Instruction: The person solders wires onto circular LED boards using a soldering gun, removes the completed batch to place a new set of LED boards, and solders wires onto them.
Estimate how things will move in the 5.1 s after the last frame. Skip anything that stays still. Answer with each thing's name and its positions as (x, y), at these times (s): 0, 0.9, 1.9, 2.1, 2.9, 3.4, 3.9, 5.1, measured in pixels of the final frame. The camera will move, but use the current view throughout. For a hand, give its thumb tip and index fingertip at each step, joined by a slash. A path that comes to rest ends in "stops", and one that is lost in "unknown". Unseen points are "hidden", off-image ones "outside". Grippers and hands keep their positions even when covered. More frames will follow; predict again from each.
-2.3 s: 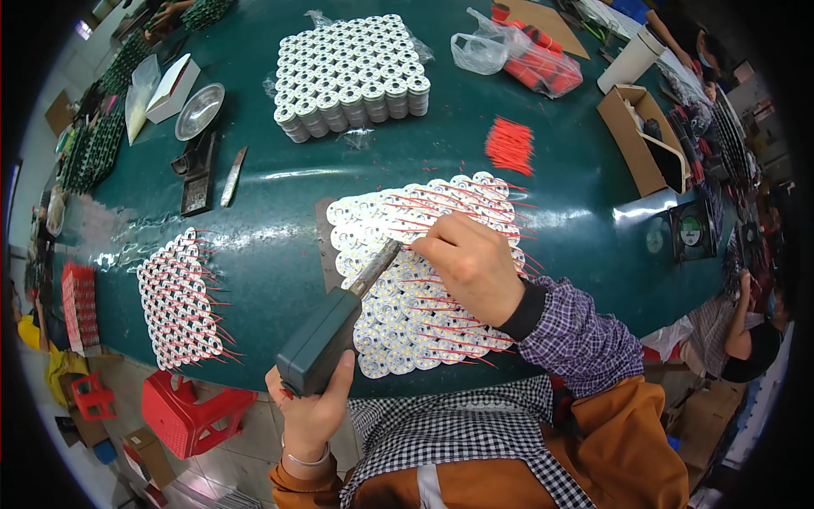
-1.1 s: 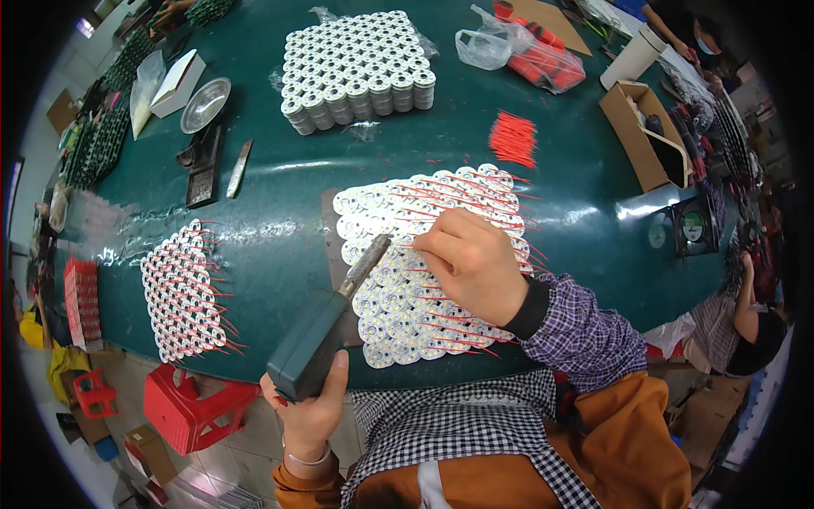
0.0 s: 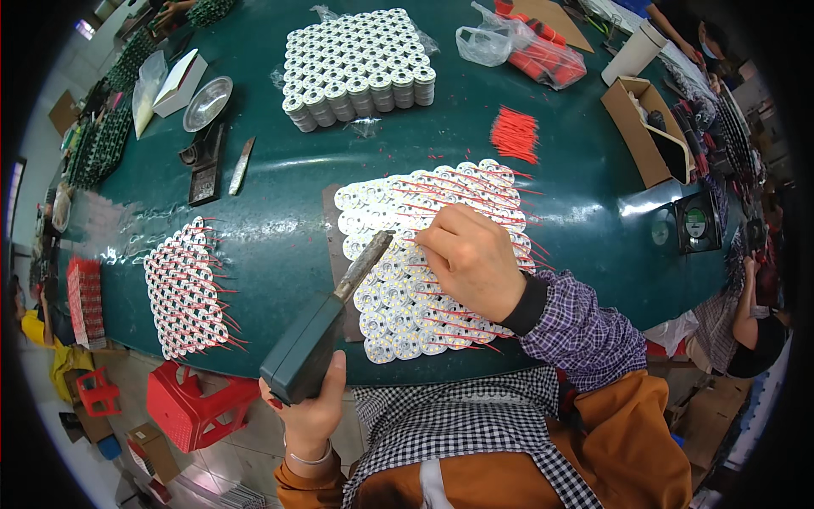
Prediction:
dark green soldering gun: (310, 338) (325, 344) (307, 345) (288, 343) (286, 325) (284, 325) (266, 324) (300, 266)
small bunch of red wires: (411, 239) (417, 255) (425, 254) hidden hidden hidden hidden hidden
small bunch of red wires: hidden hidden hidden hidden hidden (515, 142) (502, 153) (384, 194)
left hand: (336, 360)/(313, 340) (347, 367)/(320, 351) (329, 363)/(309, 342) (319, 359)/(294, 335) (315, 343)/(287, 318) (313, 344)/(288, 319) (298, 342)/(267, 315) (326, 299)/(294, 280)
right hand: (429, 248)/(428, 242) (430, 262)/(434, 260) (438, 256)/(437, 252) (512, 169)/(513, 166) (514, 149)/(516, 145) (522, 145)/(519, 143) (514, 154)/(516, 157) (405, 202)/(394, 191)

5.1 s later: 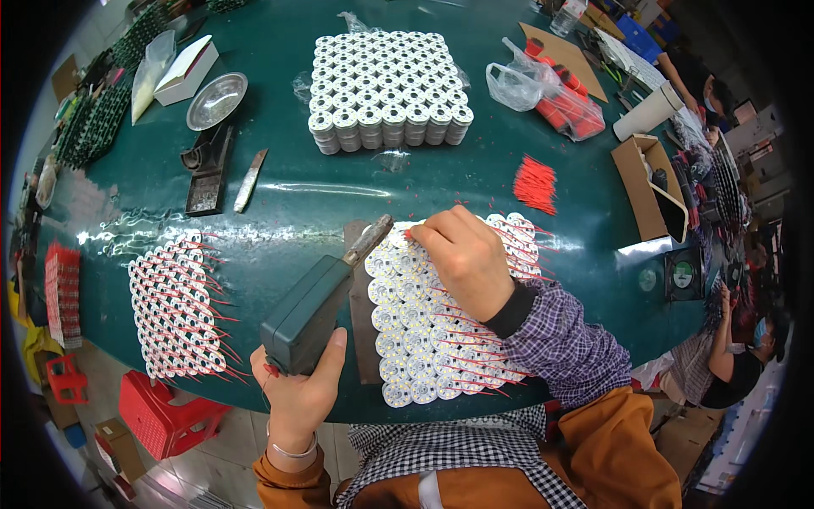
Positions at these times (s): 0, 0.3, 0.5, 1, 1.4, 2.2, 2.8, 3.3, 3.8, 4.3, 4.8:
left hand: (342, 340)/(307, 316) (347, 343)/(304, 317) (349, 338)/(329, 322) (347, 336)/(331, 324) (341, 341)/(310, 320) (339, 336)/(317, 322) (338, 345)/(306, 323) (349, 332)/(336, 324) (349, 336)/(329, 316) (339, 344)/(312, 327) (341, 345)/(325, 333)

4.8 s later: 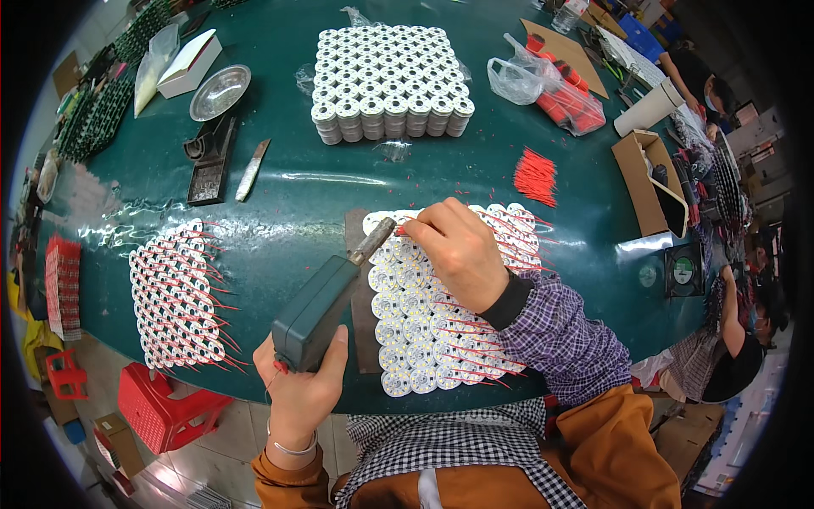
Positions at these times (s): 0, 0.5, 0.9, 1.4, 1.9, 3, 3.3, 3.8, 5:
dark green soldering gun: (320, 303) (316, 305) (306, 315) (321, 321) (328, 322) (314, 333) (319, 332) (297, 348) (329, 352)
small bunch of red wires: (401, 232) (400, 231) (408, 237) (412, 249) (413, 247) (406, 257) (403, 257) (403, 257) (415, 271)
left hand: (341, 333)/(324, 320) (341, 340)/(310, 321) (337, 346)/(305, 326) (346, 348)/(328, 335) (348, 351)/(331, 336) (341, 367)/(302, 343) (344, 362)/(310, 342) (321, 368)/(301, 352) (349, 373)/(333, 360)
right hand: (421, 243)/(414, 232) (420, 240)/(414, 229) (428, 244)/(424, 236) (434, 259)/(425, 249) (432, 257)/(425, 247) (426, 265)/(418, 256) (421, 264)/(417, 255) (420, 265)/(418, 259) (436, 280)/(425, 271)

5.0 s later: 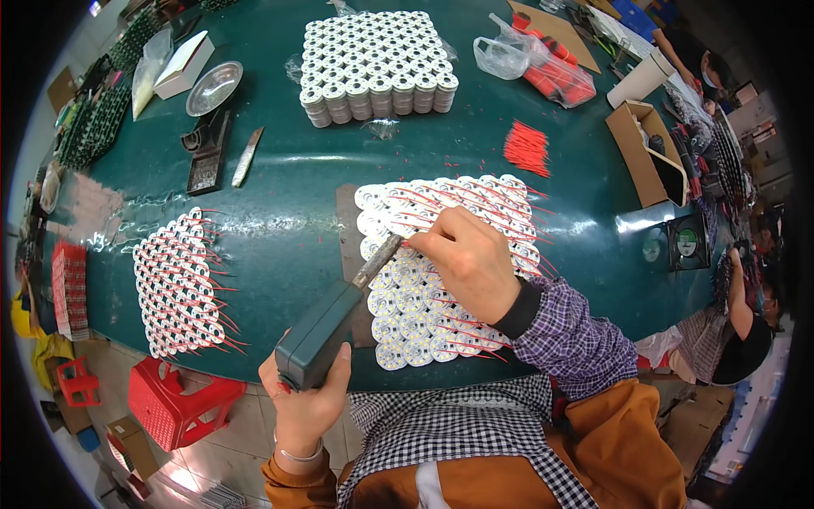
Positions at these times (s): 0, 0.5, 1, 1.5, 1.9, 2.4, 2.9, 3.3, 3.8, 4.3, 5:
dark green soldering gun: (323, 326) (303, 338) (312, 337) (319, 335) (296, 347) (317, 351) (323, 351) (308, 358) (306, 361) (317, 362) (300, 369)
small bunch of red wires: (407, 243) (410, 246) (399, 252) (399, 252) (403, 253) (414, 267) (414, 268) (414, 267) (410, 275) stops
left hand: (344, 347)/(327, 334) (331, 362)/(306, 341) (336, 365)/(297, 345) (341, 361)/(316, 346) (320, 367)/(298, 344) (343, 377)/(313, 356) (347, 373)/(328, 358) (336, 380)/(311, 359) (327, 380)/(306, 358) (341, 383)/(313, 367) (323, 385)/(302, 368)
right hand: (429, 251)/(417, 243) (428, 254)/(425, 248) (416, 261)/(413, 253) (419, 263)/(413, 254) (426, 263)/(416, 254) (437, 277)/(427, 268) (434, 281)/(431, 272) (435, 280)/(432, 273) (433, 286)/(422, 277) stops

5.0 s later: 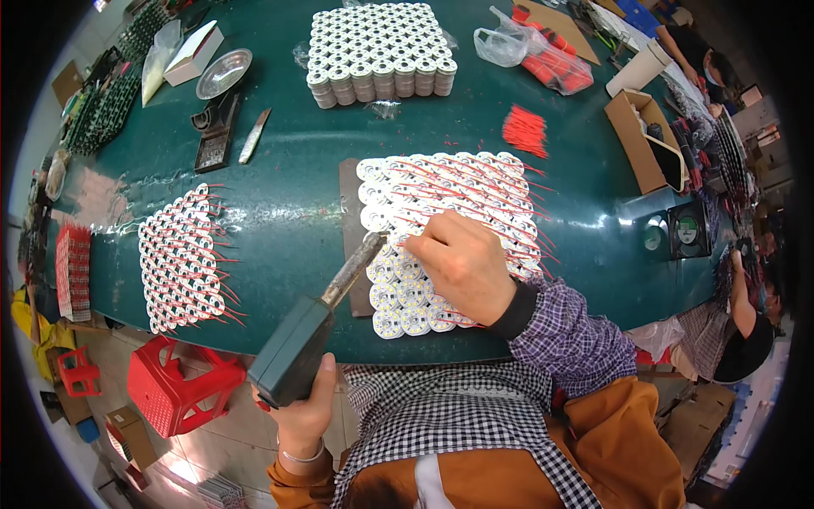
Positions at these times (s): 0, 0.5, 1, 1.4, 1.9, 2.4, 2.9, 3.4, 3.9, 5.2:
dark green soldering gun: (298, 340) (318, 350) (324, 350) (305, 351) (277, 328) (284, 328) (287, 341) (293, 351) (317, 363) (324, 382)
small bunch of red wires: (403, 244) (416, 261) (419, 259) (422, 258) hidden hidden hidden hidden hidden hidden
small bunch of red wires: hidden hidden hidden hidden hidden (522, 136) (532, 162) (410, 277) (406, 279) (420, 292)
left hand: (320, 358)/(299, 338) (344, 370)/(318, 349) (345, 367)/(329, 357) (331, 369)/(306, 344) (305, 346)/(276, 319) (309, 343)/(285, 319) (315, 357)/(283, 329) (325, 372)/(293, 341) (344, 380)/(325, 360) (347, 393)/(332, 379)
right hand: (425, 256)/(416, 249) (433, 269)/(431, 265) unknown

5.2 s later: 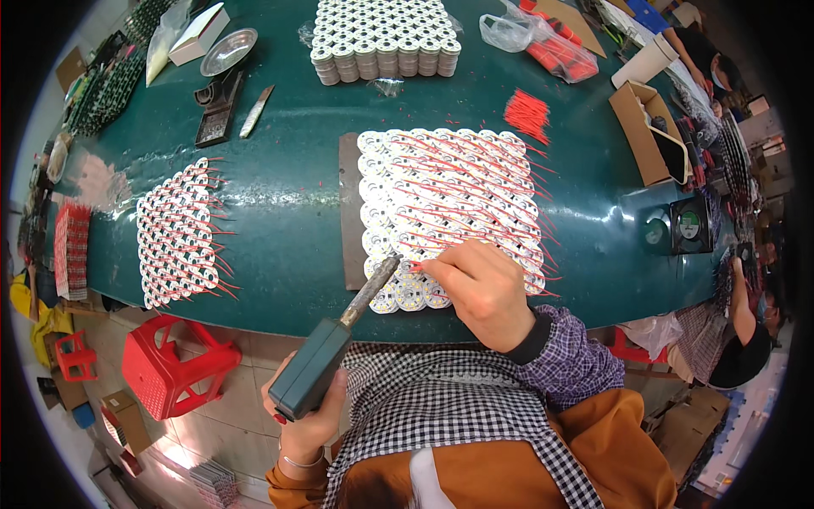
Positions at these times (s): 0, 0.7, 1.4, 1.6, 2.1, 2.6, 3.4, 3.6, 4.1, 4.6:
dark green soldering gun: (315, 359) (314, 362) (316, 366) (317, 366) (302, 378) (319, 382) (294, 403) (301, 398) (322, 390) (294, 403)
small bunch of red wires: (417, 267) (418, 267) (407, 276) (406, 277) (413, 278) (418, 290) (419, 290) (418, 298) stops
left hand: (338, 371)/(324, 356) (340, 378)/(327, 363) (339, 379)/(324, 365) (340, 379)/(326, 366) (327, 389)/(312, 373) (339, 397)/(325, 380) (324, 411)/(304, 391) (325, 409)/(304, 385) (341, 404)/(327, 389) (319, 410)/(300, 389)
right hand: (445, 281)/(433, 268) (444, 283)/(434, 268) (434, 291)/(423, 278) (432, 289)/(424, 276) (434, 288)/(423, 277) (443, 304)/(432, 292) (441, 302)/(433, 294) (439, 308)/(433, 300) stops

